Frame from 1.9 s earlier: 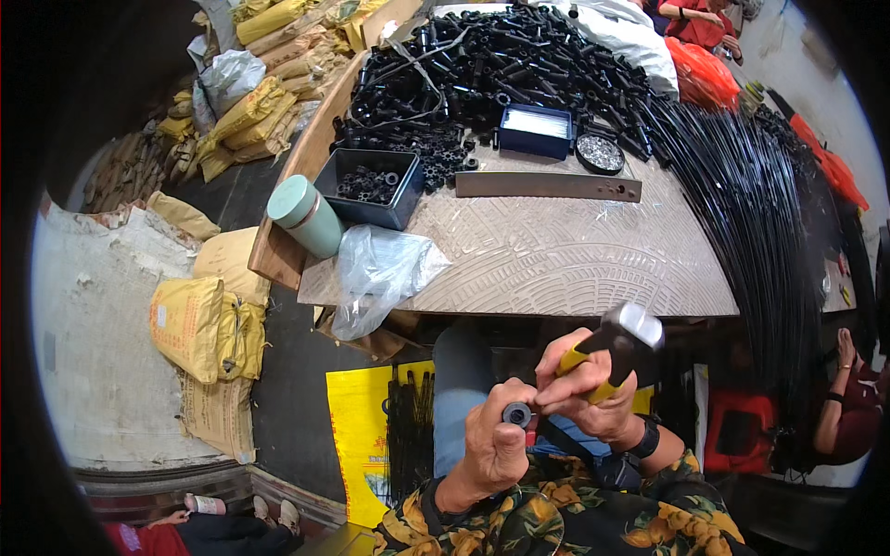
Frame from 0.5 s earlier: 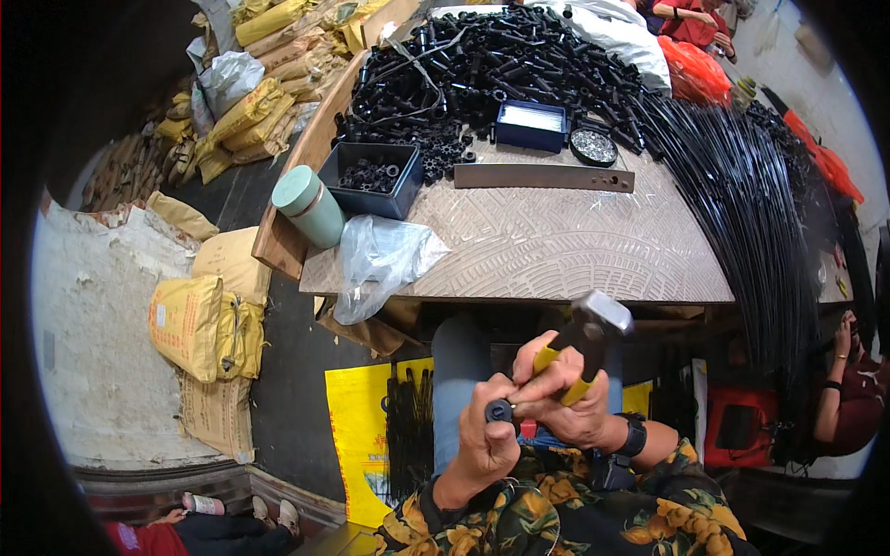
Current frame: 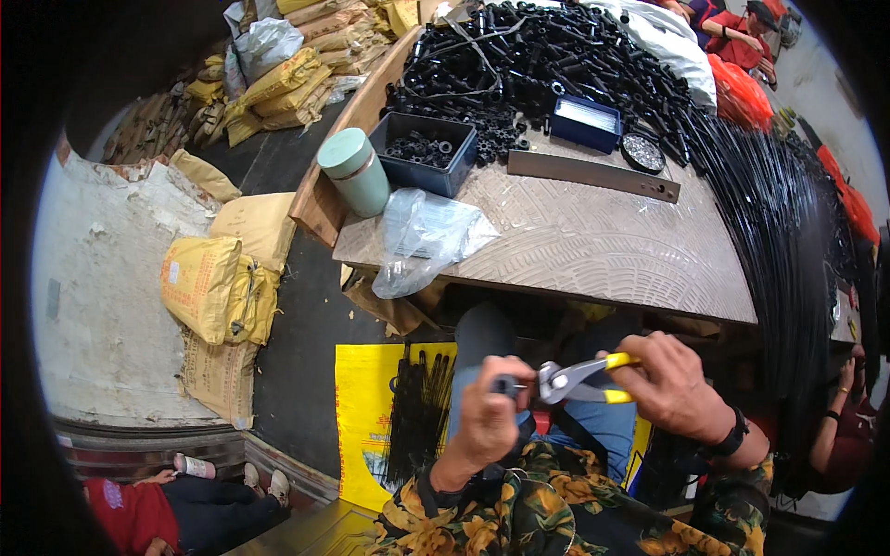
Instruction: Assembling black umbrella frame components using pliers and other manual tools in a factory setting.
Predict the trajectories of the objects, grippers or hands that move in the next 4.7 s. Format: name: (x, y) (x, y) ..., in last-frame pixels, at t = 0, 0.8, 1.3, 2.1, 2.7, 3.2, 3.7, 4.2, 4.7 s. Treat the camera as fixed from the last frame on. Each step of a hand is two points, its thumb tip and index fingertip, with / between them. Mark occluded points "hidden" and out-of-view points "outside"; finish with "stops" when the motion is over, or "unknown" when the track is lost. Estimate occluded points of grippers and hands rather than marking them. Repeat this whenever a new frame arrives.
yellow-handled pliers: (577, 381) (583, 383) (597, 394) (658, 225) (674, 234) stops
black umbrella rib assembly with hub: (503, 388) (522, 389) (517, 402) (291, 448) (432, 374) hidden hidden hidden hidden
bundle of black umbrella ribs: hidden hidden hidden hidden hidden (749, 234) (775, 189) (810, 105) (776, 134)
left hand: (501, 402)/(528, 376) (524, 406)/(541, 356) (512, 417)/(546, 386) outside/(174, 512) (428, 355)/(416, 344) (490, 388)/(492, 374) (521, 394)/(522, 377) (496, 396)/(498, 382) (508, 388)/(509, 370)
right hand: (629, 373)/(614, 358) (627, 385)/(625, 366) (652, 419)/(634, 399) (679, 247)/(684, 224) (741, 252)/(757, 244) (746, 230)/(752, 239) (775, 198)/(780, 202) (805, 117)/(807, 136) (766, 145)/(763, 151)

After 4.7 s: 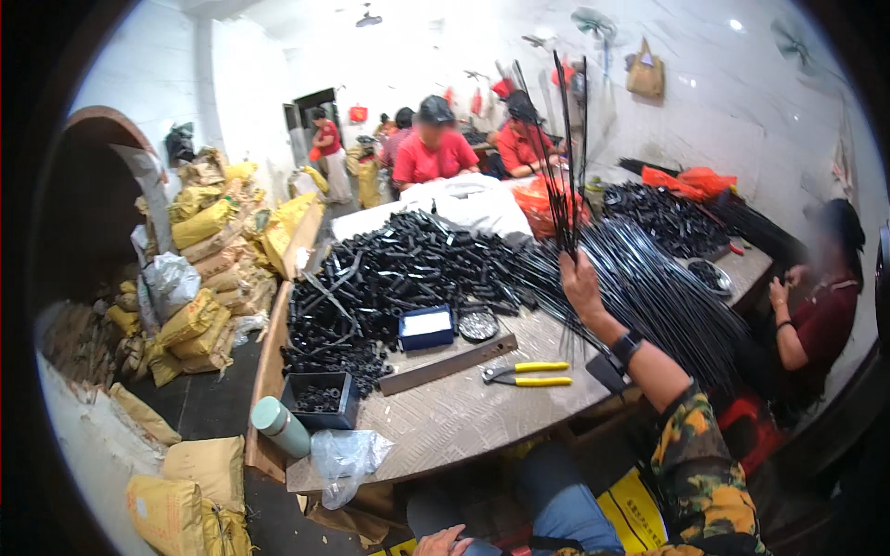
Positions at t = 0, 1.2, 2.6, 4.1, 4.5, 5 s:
bundle of black umbrella ribs: (569, 236) (388, 373) (373, 354) (423, 371) (420, 356) (432, 356)
left hand: (465, 540)/(460, 528) (412, 390)/(421, 385) (382, 353)/(390, 363) (427, 364)/(437, 344) (435, 360)/(443, 344) (437, 359)/(451, 342)
right hand: (564, 253)/(566, 257) (458, 441)/(455, 439) (559, 290)/(557, 291) (452, 401)/(442, 399) (450, 401)/(447, 401) (459, 387)/(455, 390)

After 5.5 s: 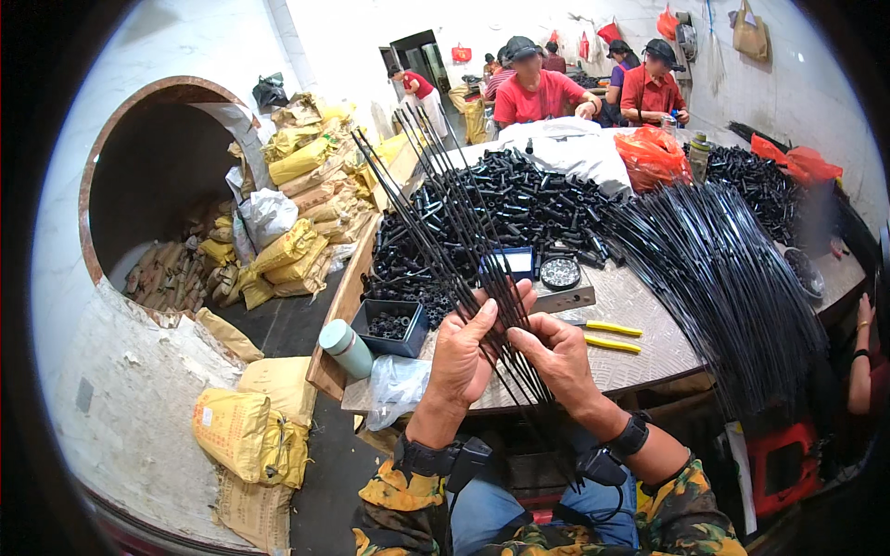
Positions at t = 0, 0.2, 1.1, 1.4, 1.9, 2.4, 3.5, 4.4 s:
bundle of black umbrella ribs: (489, 306) (487, 304) (469, 287) (511, 301) (490, 349) (481, 349) (515, 375) (516, 362)
left hand: (492, 301)/(510, 283) (486, 301)/(504, 282) (500, 311)/(501, 285) (531, 304)/(535, 283) (489, 346)/(487, 321) (494, 369)/(502, 358) (529, 423)/(529, 377) (515, 402)/(530, 374)
right hand: (512, 333)/(508, 335) (518, 325)/(516, 329) (670, 301)/(678, 300) (556, 352)/(548, 353) (524, 422)/(511, 427) (523, 413)/(498, 413) (550, 436)/(543, 418) (502, 264)/(507, 260)

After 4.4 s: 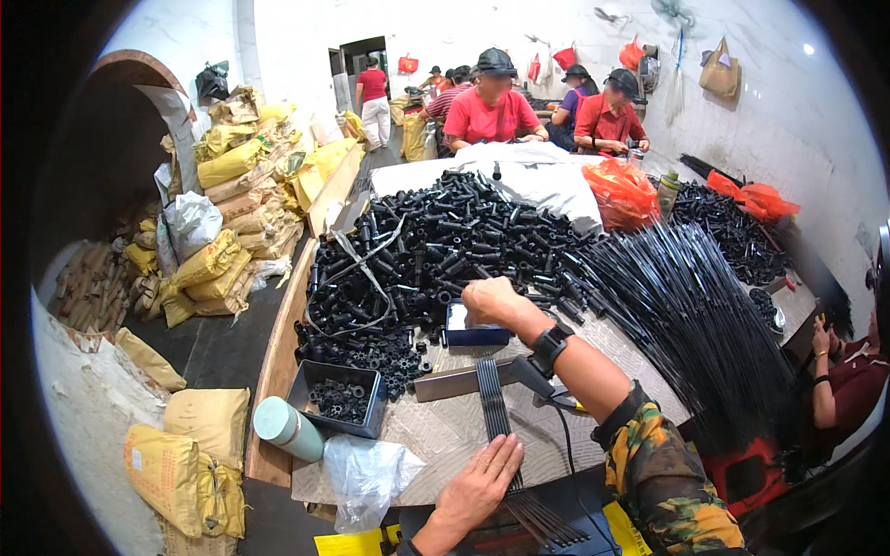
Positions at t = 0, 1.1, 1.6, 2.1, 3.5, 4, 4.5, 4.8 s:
bundle of black umbrella ribs: (501, 434) (494, 456) (494, 453) (502, 449) (503, 459) (501, 458) hidden hidden
thin silver wire: hidden hidden hidden hidden (467, 283) (492, 365) stops
left hand: (504, 477)/(519, 446) (488, 477)/(507, 445) (487, 476)/(506, 444) (493, 475)/(514, 442) (517, 502)/(517, 451) (530, 512)/(512, 457) unknown
right hand: (470, 312)/(476, 305) (519, 361)/(509, 357) (514, 362)/(503, 357) (520, 354)/(515, 343) (484, 309)/(484, 308) (519, 358)/(510, 359) stops

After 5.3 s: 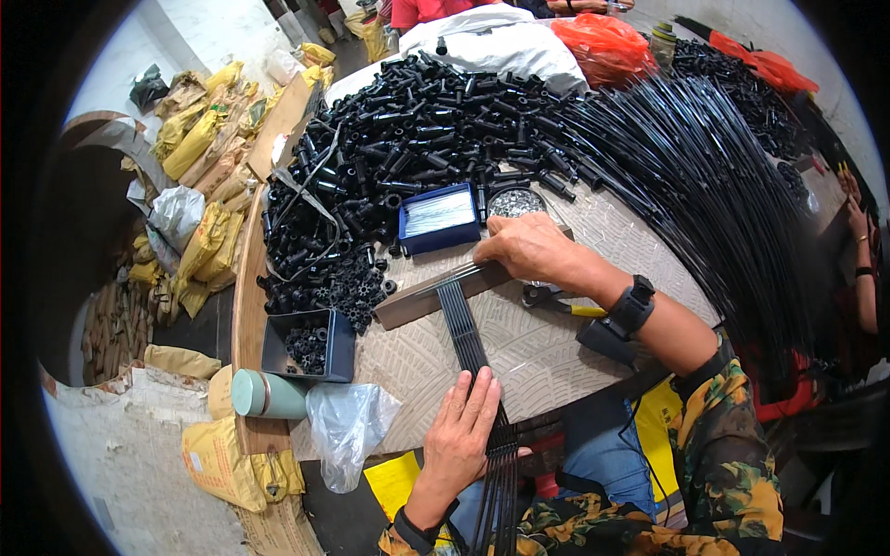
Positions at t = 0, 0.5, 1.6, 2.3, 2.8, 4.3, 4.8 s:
bundle of black umbrella ribs: hidden (485, 385) hidden (488, 367) (487, 368) (462, 435) (453, 436)
thin silver wire: hidden hidden hidden hidden (472, 226) (509, 468) (513, 476)
right hand: (503, 257)/(482, 258) (490, 257)/(481, 259) (473, 255)/(467, 251) (451, 212)/(448, 210) (467, 197)/(467, 197) (552, 442)/(518, 479) (556, 463)/(532, 474)

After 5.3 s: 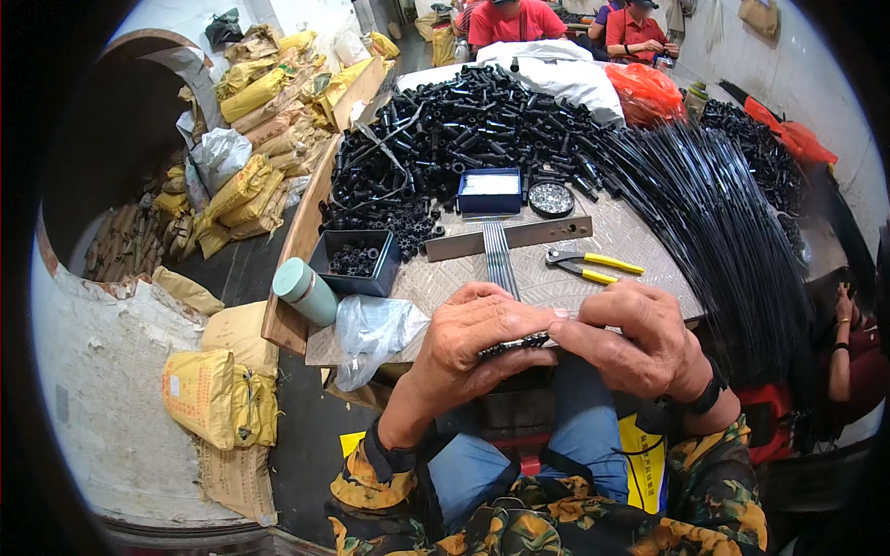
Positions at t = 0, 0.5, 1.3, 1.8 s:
bundle of black umbrella ribs: (503, 285) (505, 288) (503, 284) (520, 335)
thin silver wire: (542, 338) (524, 342) (486, 350) (571, 446)
left hand: (547, 360)/(555, 322) (541, 393)/(551, 323) (548, 372)/(541, 317) (525, 357)/(543, 317)
right hand: (576, 347)/(560, 325) (574, 348)/(544, 329) (544, 358)/(516, 337) (613, 442)/(611, 430)

